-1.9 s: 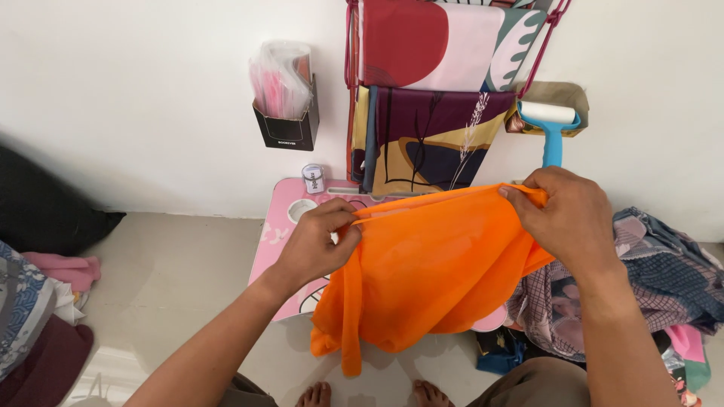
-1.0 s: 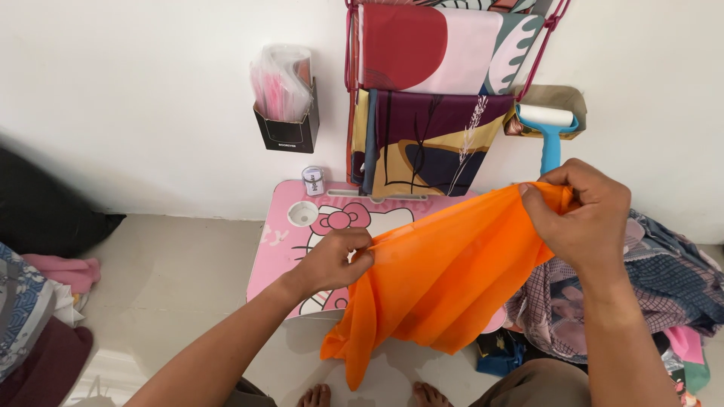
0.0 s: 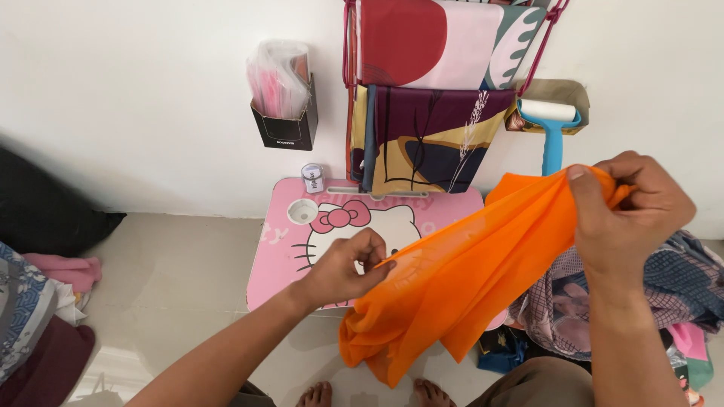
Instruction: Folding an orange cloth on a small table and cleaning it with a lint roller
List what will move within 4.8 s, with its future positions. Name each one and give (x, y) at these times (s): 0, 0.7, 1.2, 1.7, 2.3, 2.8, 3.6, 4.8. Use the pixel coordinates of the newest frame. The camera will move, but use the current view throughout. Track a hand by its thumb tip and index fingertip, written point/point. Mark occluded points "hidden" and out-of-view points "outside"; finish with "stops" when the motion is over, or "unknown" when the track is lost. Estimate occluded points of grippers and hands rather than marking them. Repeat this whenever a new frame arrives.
orange cloth: (469, 271) (509, 270) (478, 286) (466, 285) (447, 304) (442, 306) (449, 310) (481, 272)
left hand: (391, 266)/(378, 260) (362, 253)/(384, 239) (380, 294)/(381, 302) (384, 339)/(387, 329) (424, 282)/(417, 268) (404, 266)/(430, 258) (425, 308)/(414, 306) (383, 278)/(342, 270)
right hand: (580, 161)/(591, 181) outside/(716, 170) (587, 158)/(604, 178) (534, 176)/(547, 194) (461, 227)/(470, 236) (454, 233)/(462, 240) (458, 230)/(466, 235) (632, 158)/(655, 173)

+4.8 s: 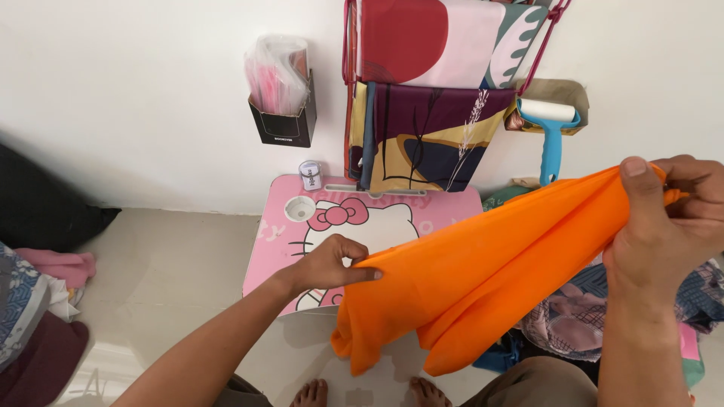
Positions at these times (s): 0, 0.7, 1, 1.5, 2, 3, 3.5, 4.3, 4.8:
orange cloth: (481, 271) (401, 317) (380, 327) (396, 318) (414, 286) (424, 282) (383, 323) (398, 313) (396, 313)
left hand: (382, 276)/(341, 267) (392, 280)/(358, 287) (390, 278)/(367, 284) (388, 295)/(374, 306) (348, 258)/(335, 265) (347, 244)/(323, 254) (383, 276)/(362, 286) (370, 274)/(362, 265) (365, 265)/(359, 258)
right hand: (634, 158)/(656, 174) (404, 282)/(412, 257) (385, 290)/(390, 267) (422, 270)/(423, 262) (490, 223)/(496, 217) (496, 223)/(495, 214) (388, 288)/(392, 261) (407, 277)/(410, 255) (409, 274)/(412, 252)

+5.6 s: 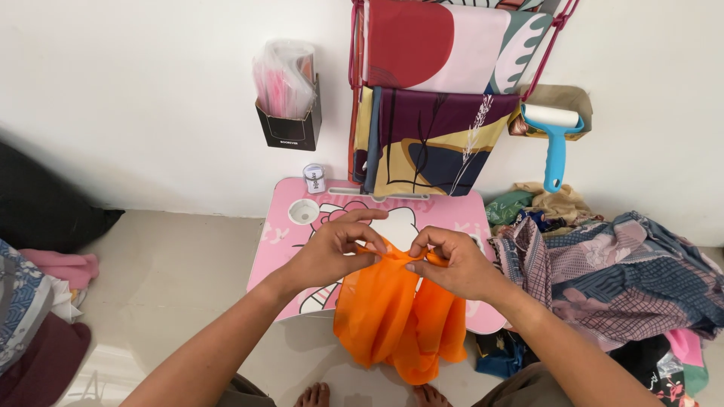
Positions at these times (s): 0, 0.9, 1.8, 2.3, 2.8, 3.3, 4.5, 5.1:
left hand: (377, 260)/(386, 250) (383, 265)/(392, 252) (375, 241)/(387, 222) (372, 238)/(385, 223) (399, 264)/(404, 230) (401, 262)/(405, 233) (401, 259)/(404, 238) (402, 257)/(405, 229)
right hand: (410, 268)/(413, 256) (412, 253)/(413, 243) (406, 264)/(396, 255) (420, 246)/(411, 236) (415, 237)/(416, 235) (408, 238)/(416, 241) stops

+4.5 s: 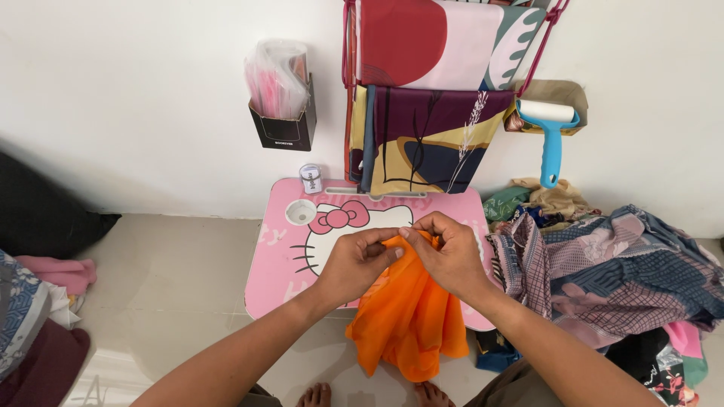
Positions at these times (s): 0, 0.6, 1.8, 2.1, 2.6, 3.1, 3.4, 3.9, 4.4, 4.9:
orange cloth: (409, 312) (409, 314) (406, 321) (403, 327) (401, 330) (399, 325) (399, 325) (402, 317) (396, 322) (396, 329)
left hand: (398, 257)/(401, 236) (399, 256)/(401, 228) (409, 280)/(414, 259) (408, 285)/(414, 272) (407, 283)/(407, 279) (405, 272)/(400, 270) (405, 271)/(401, 269) (394, 263)/(399, 251) (389, 238)/(406, 242) (397, 268)/(400, 255)
right hand: (405, 231)/(410, 236) (405, 232)/(408, 236) (418, 261)/(404, 214) (420, 267)/(398, 225) (413, 270)/(394, 234) (405, 258)/(409, 227) (402, 259)/(406, 245) (424, 241)/(410, 242) (397, 259)/(402, 240) (406, 258)/(400, 258)

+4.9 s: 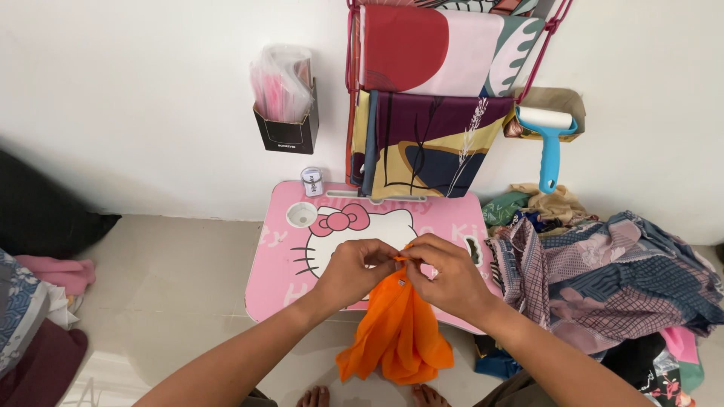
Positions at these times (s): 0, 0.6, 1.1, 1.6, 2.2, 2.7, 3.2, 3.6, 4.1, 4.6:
orange cloth: (398, 330) (401, 336) (404, 352) (416, 355) (475, 334) (471, 308) (429, 298) (426, 297) (432, 300) (444, 296)
left hand: (400, 269)/(402, 257) (403, 272)/(404, 273) (410, 300)/(406, 303) (415, 362)/(385, 356) (351, 341)/(323, 330) (330, 273)/(286, 295) (281, 265)/(278, 259) (259, 245)/(256, 239) (273, 231)/(268, 228) (272, 251)/(287, 257)
right hand: (409, 260)/(402, 260) (411, 266)/(405, 266) (427, 275)/(416, 275) (475, 286)/(465, 277) (666, 244)/(645, 225) (674, 243)/(654, 225) (618, 246)/(607, 240) (627, 260)/(619, 246) (646, 263)/(635, 249) (659, 236)/(663, 222)

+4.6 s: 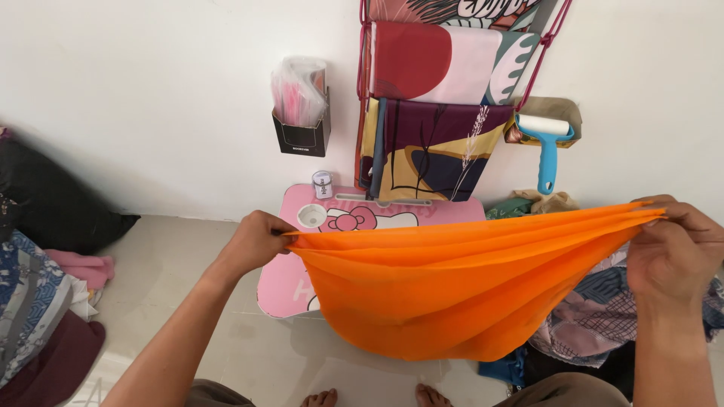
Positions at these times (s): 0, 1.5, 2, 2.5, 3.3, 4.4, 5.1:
orange cloth: (447, 283) (462, 285) (432, 285) (395, 275) (424, 277) (417, 279) (411, 275)
left hand: (288, 239)/(301, 246) (301, 250)/(308, 253) (268, 236)/(274, 233) (235, 233)/(233, 225) (256, 236)/(267, 231) (252, 232)/(252, 238) (247, 224)/(253, 227)
right hand: (648, 228)/(652, 214) (659, 225)/(665, 218) (602, 232)/(601, 222) (584, 232)/(584, 221) (606, 219)/(610, 206) (587, 236)/(588, 224) (590, 242)/(591, 229)

